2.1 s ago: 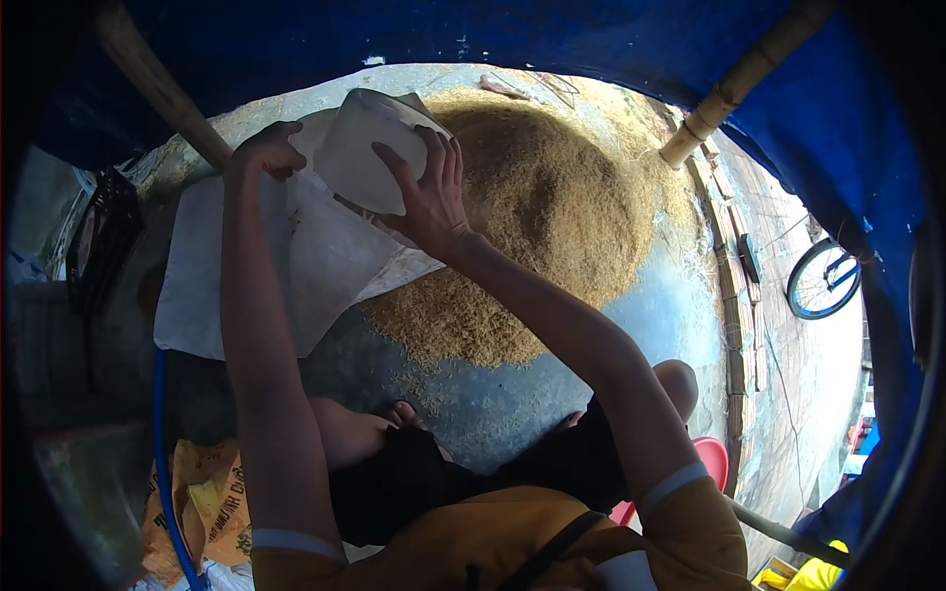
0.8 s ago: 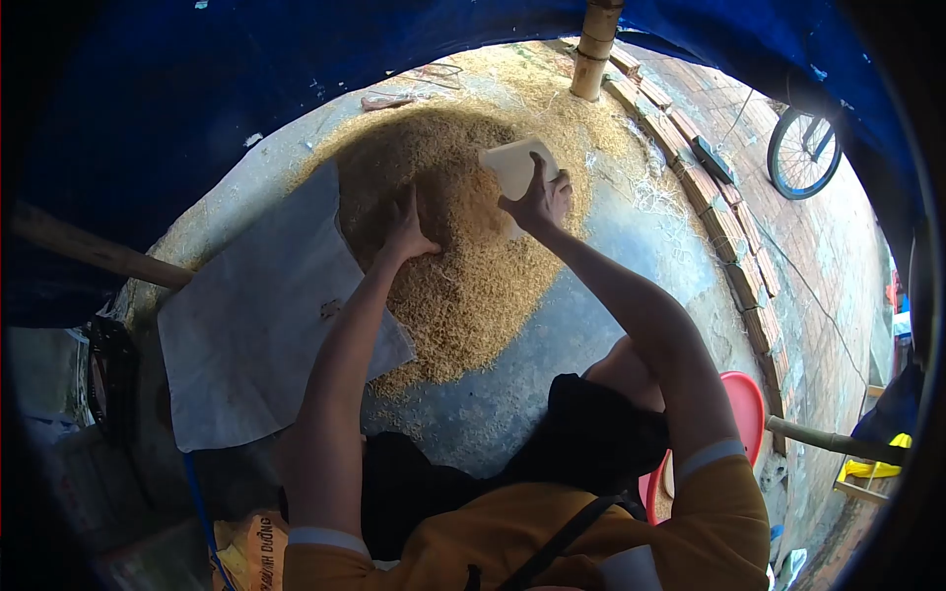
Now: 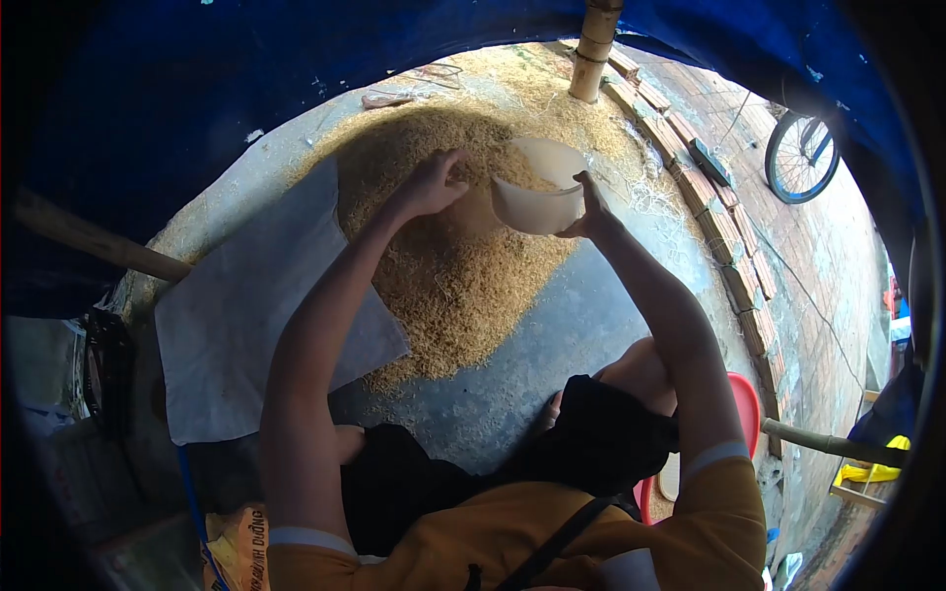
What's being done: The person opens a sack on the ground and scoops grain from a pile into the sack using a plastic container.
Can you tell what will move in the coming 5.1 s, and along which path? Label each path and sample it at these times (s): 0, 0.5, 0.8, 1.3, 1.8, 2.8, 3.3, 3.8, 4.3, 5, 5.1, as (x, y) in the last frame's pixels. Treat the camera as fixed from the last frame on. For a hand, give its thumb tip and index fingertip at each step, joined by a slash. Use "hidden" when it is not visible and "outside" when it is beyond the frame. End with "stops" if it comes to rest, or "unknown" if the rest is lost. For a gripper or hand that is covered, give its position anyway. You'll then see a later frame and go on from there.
translucent white plastic container: (540, 188) (523, 180) (481, 156) (257, 228) (229, 265) (594, 229) (547, 240) (513, 206) (506, 189) (361, 185) (332, 195)
white woven sack: (266, 307) (251, 320) (248, 318) (230, 338) (231, 340) (273, 310) (273, 310) (273, 310) (273, 310) (253, 323) (249, 324)
left hand: (462, 190)/(461, 153) (336, 239)/(323, 221) (275, 246)/(266, 213) (217, 264)/(212, 226) (203, 279)/(197, 248) (426, 295)/(432, 225) (454, 295)/(448, 222) (484, 233)/(478, 176) (363, 237)/(344, 200) (229, 255)/(234, 219) (225, 262)/(226, 224)
right hand: (569, 172)/(567, 185) (550, 164)/(553, 180) (512, 144)/(521, 154) (274, 255)/(277, 198) (272, 305)/(231, 280) (573, 237)/(604, 196) (533, 238)/(564, 201) (539, 188)/(554, 186) (555, 174)/(552, 184) (392, 168)/(425, 151) (339, 196)/(375, 153)

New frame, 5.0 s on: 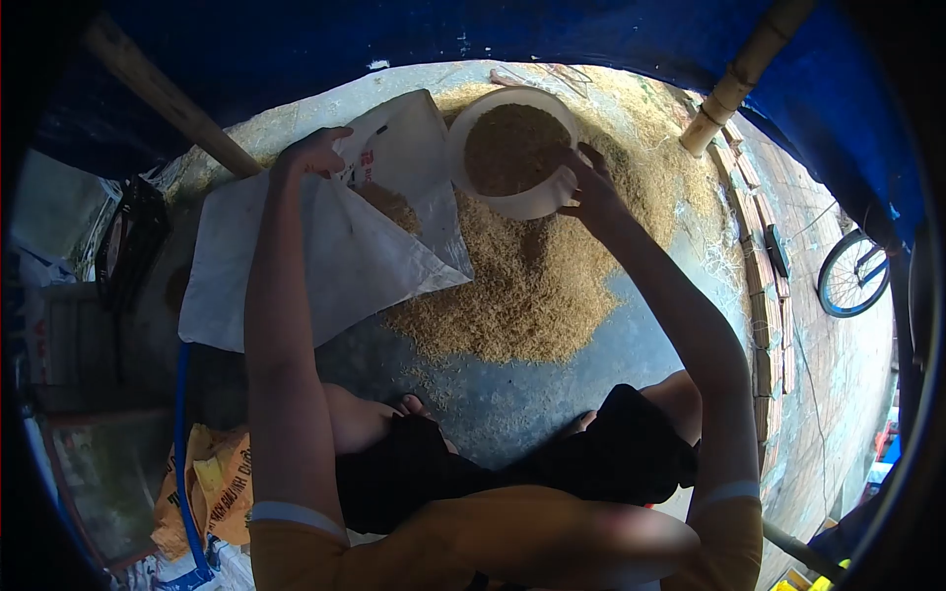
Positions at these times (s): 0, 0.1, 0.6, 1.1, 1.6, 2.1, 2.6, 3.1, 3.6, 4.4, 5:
translucent white plastic container: (514, 152) (482, 148) (338, 167) (494, 115) (678, 226) (695, 245) (642, 228) (621, 238) (617, 220) (538, 178) (373, 178)
white woven sack: (325, 244) (320, 244) (301, 257) (332, 244) (344, 239) (347, 231) (347, 231) (347, 231) (347, 231) (319, 245) (306, 252)
left hand: (335, 166)/(350, 132) (327, 171)/(339, 134) (291, 188)/(295, 150) (341, 169)/(344, 128) (478, 200)/(493, 160) (495, 260)/(507, 197) (492, 263)/(507, 198) (532, 259)/(534, 195) (597, 215)/(614, 171) (376, 164)/(355, 148) (289, 178)/(302, 141)
right hand: (561, 150)/(579, 147) (495, 153)/(536, 128) (366, 217)/(339, 173) (493, 161)/(534, 96) (660, 230)/(702, 208) (671, 241)/(710, 230) (632, 234)/(669, 214) (630, 234)/(656, 215) (656, 213)/(648, 217) (593, 170)/(592, 172) (386, 221)/(387, 156)

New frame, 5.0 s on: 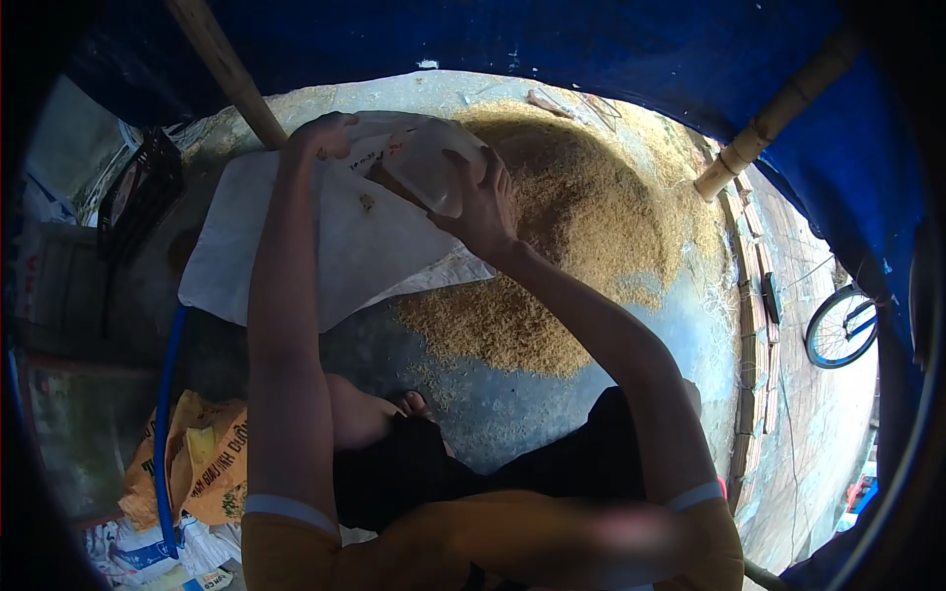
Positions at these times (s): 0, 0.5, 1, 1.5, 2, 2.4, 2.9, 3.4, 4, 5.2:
translucent white plastic container: (435, 168) (420, 147) (660, 227) (656, 327) (626, 313) (615, 274) (632, 253) (566, 194) (405, 166) (707, 258)
white woven sack: (333, 233) (327, 233) (374, 234) (366, 226) (366, 226) (366, 226) (366, 226) (355, 224) (332, 228) (357, 218)
left hand: (338, 153)/(355, 120) (314, 152)/(323, 118) (431, 151)/(438, 122) (527, 273)/(555, 224) (528, 306)/(563, 244) (587, 284)/(607, 232) (504, 194)/(492, 183) (383, 152)/(394, 124) (317, 166)/(322, 108) (528, 244)/(548, 198)
right hand: (436, 213)/(454, 150) (441, 216)/(431, 158) (642, 237)/(687, 213) (640, 305)/(670, 291) (627, 284)/(646, 281) (647, 259)/(642, 259) (676, 251)/(668, 258) (623, 196)/(615, 201) (411, 209)/(415, 149) (689, 253)/(726, 245)

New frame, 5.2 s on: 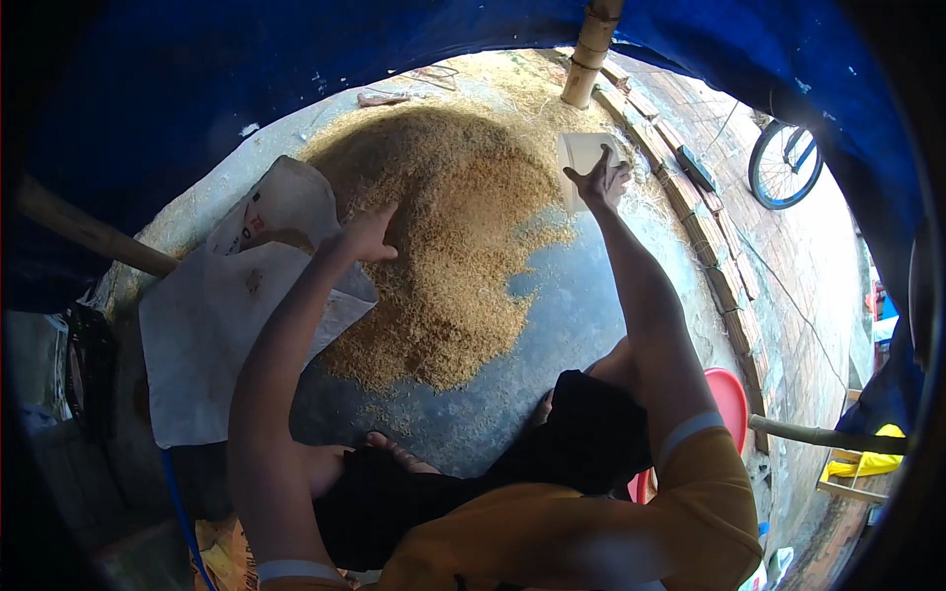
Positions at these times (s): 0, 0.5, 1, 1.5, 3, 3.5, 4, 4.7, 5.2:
translucent white plastic container: (590, 168) (609, 179) (545, 156) (505, 185) (326, 193) (208, 269) (296, 179) (488, 194) (470, 225)
white woven sack: (248, 307) (248, 307) (248, 307) (248, 307) (236, 326) (226, 336) (232, 327) (243, 317) (243, 317)
left hand: (387, 256)/(388, 200) (407, 282)/(401, 227) (409, 279)/(404, 231) (412, 279)/(402, 228) (247, 254)/(251, 236) (182, 299)/(187, 286) (202, 278)/(209, 256) (405, 278)/(381, 222) (421, 272)/(389, 210)
right hand: (567, 173)/(605, 146) (586, 188)/(619, 167) (533, 168)/(563, 137) (501, 191)/(521, 150) (351, 179)/(382, 136) (265, 291)/(222, 255) (345, 213)/(324, 155) (481, 208)/(503, 157) (465, 229)/(495, 183)

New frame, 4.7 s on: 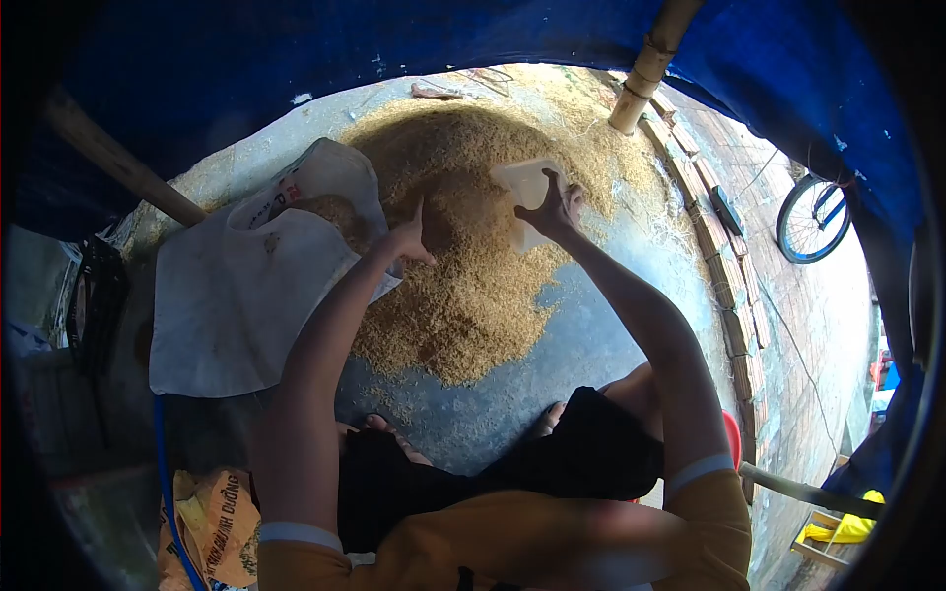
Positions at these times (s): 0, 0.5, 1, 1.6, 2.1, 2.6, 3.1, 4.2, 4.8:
translucent white plastic container: (532, 199) (508, 226) (497, 229) (481, 182) (310, 200) (328, 152) (543, 198) (567, 219) (567, 219)
white woven sack: (266, 278) (266, 278) (266, 278) (257, 284) (246, 297) (242, 299) (265, 284) (259, 281) (215, 273)
left hand: (436, 268)/(420, 210) (452, 265)/(430, 200) (505, 242)/(506, 192) (317, 248)/(330, 230) (268, 261)/(273, 249) (264, 255)/(268, 241) (291, 231)/(286, 224) (239, 219)/(237, 194) (147, 199)/(141, 174)
right hand: (521, 213)/(549, 168) (504, 230)/(538, 191) (525, 208)/(534, 202) (509, 167)/(527, 166) (318, 240)/(310, 182) (331, 202)/(335, 141) (576, 191)/(570, 204) (383, 252)/(386, 272) (242, 200)/(243, 204)

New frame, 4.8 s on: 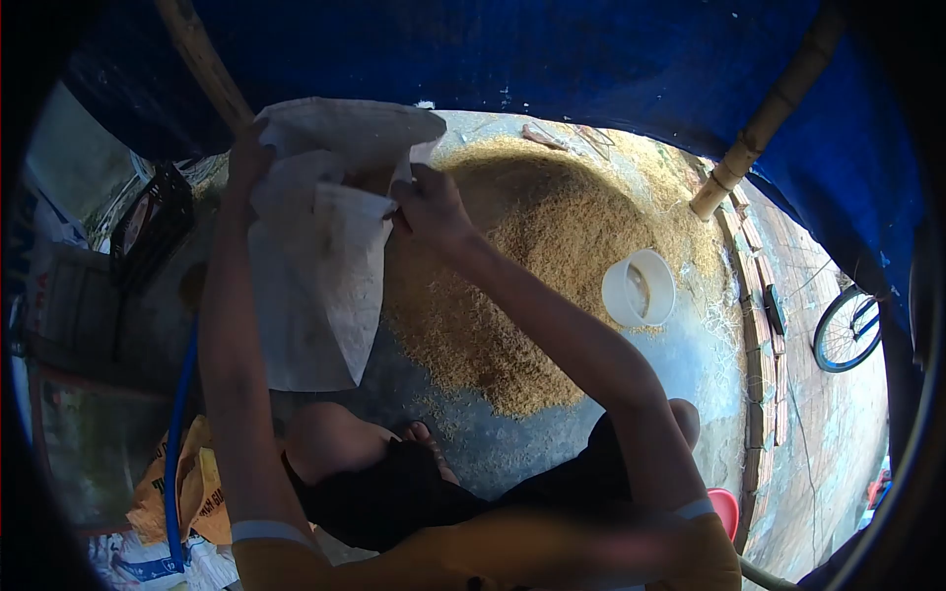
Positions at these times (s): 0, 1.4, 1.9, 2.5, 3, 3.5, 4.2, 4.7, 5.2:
translucent white plastic container: (639, 290) (639, 290) (639, 290) (639, 290) (639, 290) (646, 294) (640, 263) (626, 278) (628, 282)
white woven sack: (322, 244) (445, 205) (444, 210) (353, 239) (305, 252) (379, 228) stops
left hand: (266, 147)/(264, 121) (545, 148)/(551, 100) (497, 154)/(513, 133) (276, 181)/(275, 173) (216, 255)/(207, 239) (499, 241)/(521, 213) (443, 248)/(428, 221) (450, 276)/(440, 245) (472, 320)/(476, 258)
right hand: (398, 187)/(394, 191) (577, 176)/(583, 162) (576, 201)/(584, 173) (591, 206)/(583, 195) (614, 276)/(609, 255) (629, 298)/(622, 287) (681, 271)/(679, 271) (663, 272)/(670, 271) (638, 281)/(655, 252)

